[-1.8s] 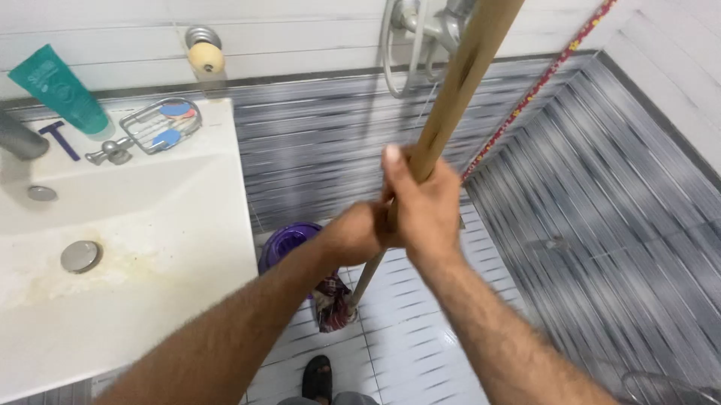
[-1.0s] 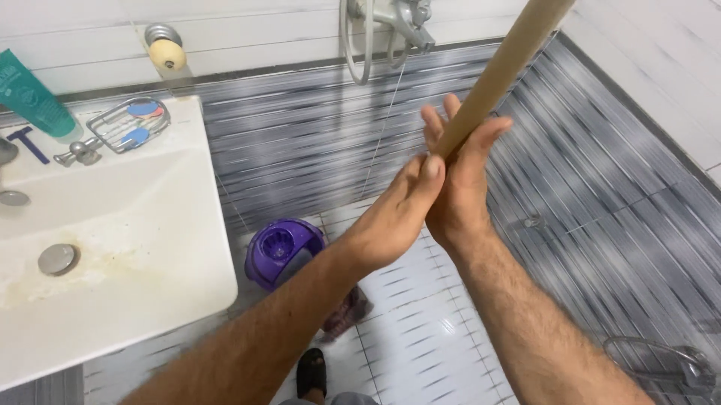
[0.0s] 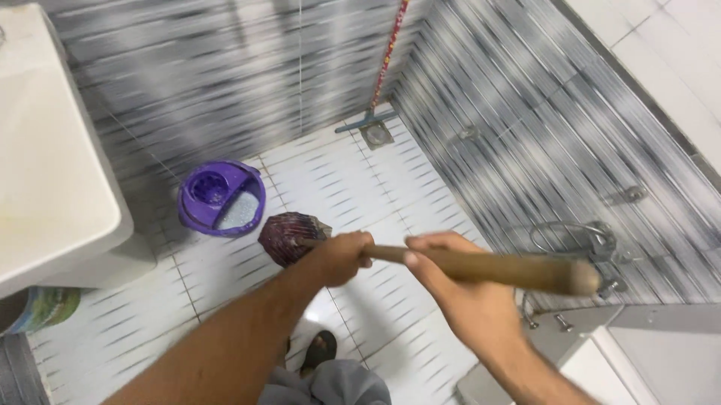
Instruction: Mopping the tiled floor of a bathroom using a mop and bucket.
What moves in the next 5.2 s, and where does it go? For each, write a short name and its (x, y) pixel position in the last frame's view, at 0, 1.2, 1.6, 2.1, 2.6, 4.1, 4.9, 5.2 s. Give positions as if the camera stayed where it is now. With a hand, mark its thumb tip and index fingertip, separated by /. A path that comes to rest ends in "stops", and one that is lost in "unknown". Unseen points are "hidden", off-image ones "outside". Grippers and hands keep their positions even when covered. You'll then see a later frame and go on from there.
wooden-handled mop with maroon cloth head: (374, 252) (261, 332) (205, 354) (217, 380) (149, 345) outside outside (254, 372)
left hand: (368, 259)/(366, 259) (266, 332)/(271, 318) (225, 350)/(236, 333) outside/(256, 401) (181, 354)/(185, 355) outside (198, 393)/(179, 384) (289, 365)/(275, 349)
right hand: (409, 260)/(411, 250) (260, 361)/(249, 345) (194, 385)/(183, 374) outside/(286, 398) (182, 391)/(179, 364) outside outside outside

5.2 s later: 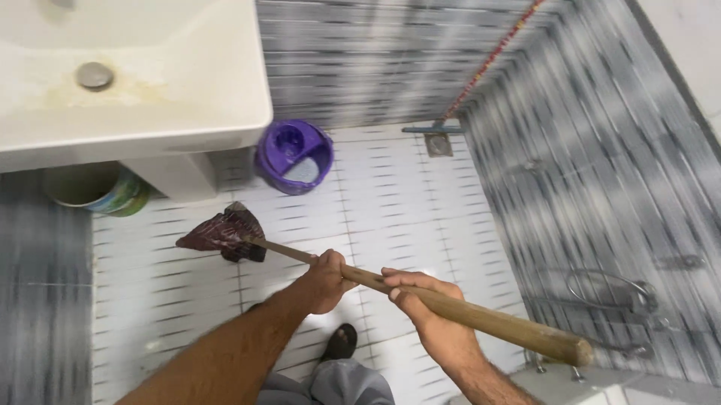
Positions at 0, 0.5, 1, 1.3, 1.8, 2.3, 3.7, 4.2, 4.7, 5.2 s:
wooden-handled mop with maroon cloth head: (344, 271) (457, 265) (520, 271) (492, 273) (389, 284) (274, 307) (103, 302) (145, 329) (166, 307) (234, 277)
left hand: (355, 286)/(344, 273) (452, 279)/(438, 268) (511, 283)/(496, 276) (480, 287)/(467, 279) (384, 294)/(373, 286) (288, 316)/(274, 307) (126, 284)/(127, 290) (180, 316)/(170, 321) (194, 293)/(186, 304) (251, 270)/(243, 275)
right hand: (396, 295)/(385, 285) (518, 289)/(508, 280) (570, 295)/(557, 285) (550, 301)/(536, 290) (443, 306)/(428, 298) (315, 335)/(305, 330) (65, 366)/(76, 354) (175, 364)/(161, 364) (186, 345)/(180, 336) (268, 321)/(258, 306)

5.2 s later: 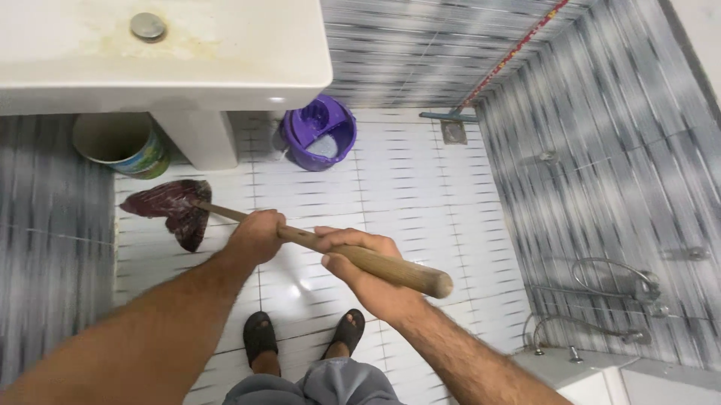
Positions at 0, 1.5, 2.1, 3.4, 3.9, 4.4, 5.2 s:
wooden-handled mop with maroon cloth head: (283, 232) (334, 250) (263, 291) outside (215, 373) (225, 326) (299, 399)
left hand: (289, 232)/(281, 237) (334, 251)/(324, 255) (274, 295)/(259, 291) (242, 393)/outside (234, 352)/(225, 359) (236, 301)/(225, 307) (303, 379)/(288, 393)
right hand: (328, 264)/(318, 251) (382, 295)/(369, 283) (314, 339)/(300, 329) outside (269, 384)/(247, 378) (268, 393)/(262, 394) outside

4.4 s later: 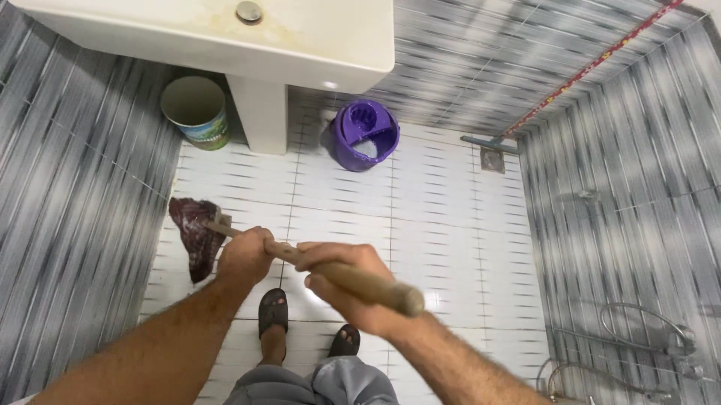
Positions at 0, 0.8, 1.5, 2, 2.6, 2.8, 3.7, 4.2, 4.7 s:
wooden-handled mop with maroon cloth head: (272, 247) (318, 329) (320, 267) (324, 252) (398, 302) (408, 321) (419, 272) (437, 292) (526, 360)
left hand: (277, 244)/(266, 248) (319, 329)/(303, 339) (321, 266)/(310, 273) (329, 257)/(320, 239) (390, 302)/(375, 303) (405, 319)/(382, 321) (404, 267)/(396, 270) (420, 282)/(407, 285) (500, 351)/(485, 358)
right hand: (308, 284)/(302, 286) (395, 335)/(380, 336) (380, 289)/(371, 287) (357, 303)/(351, 306) (474, 339)/(465, 337) (492, 344)/(480, 342) (493, 304)/(479, 297) (508, 343)/(504, 342) (632, 378)/(618, 376)

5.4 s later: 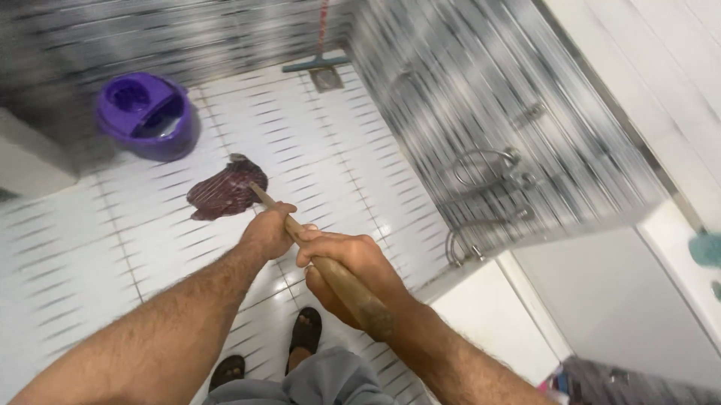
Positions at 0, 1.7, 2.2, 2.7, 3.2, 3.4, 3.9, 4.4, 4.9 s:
wooden-handled mop with maroon cloth head: (291, 225) outside outside outside outside outside outside outside outside
left hand: (300, 231)/(291, 210) outside outside outside outside outside outside outside outside

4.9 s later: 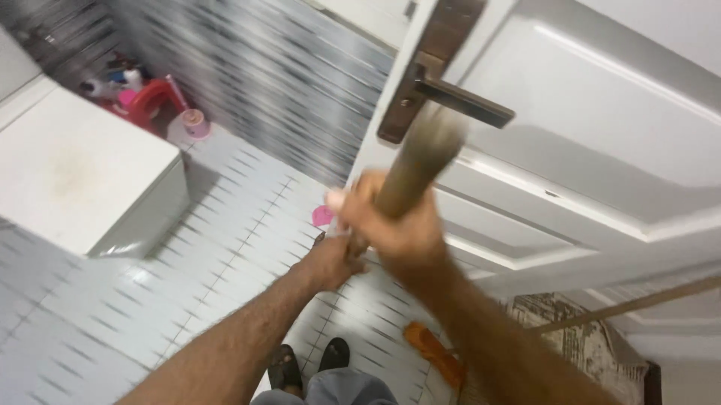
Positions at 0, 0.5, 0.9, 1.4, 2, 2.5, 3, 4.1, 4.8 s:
wooden-handled mop with maroon cloth head: (357, 243) (458, 325) outside outside outside outside outside outside outside
left hand: (368, 265)/(361, 253) (449, 333)/(444, 318) outside outside outside outside outside outside outside
right hand: (338, 210)/(362, 231) (509, 319)/(494, 346) outside outside outside outside outside outside outside

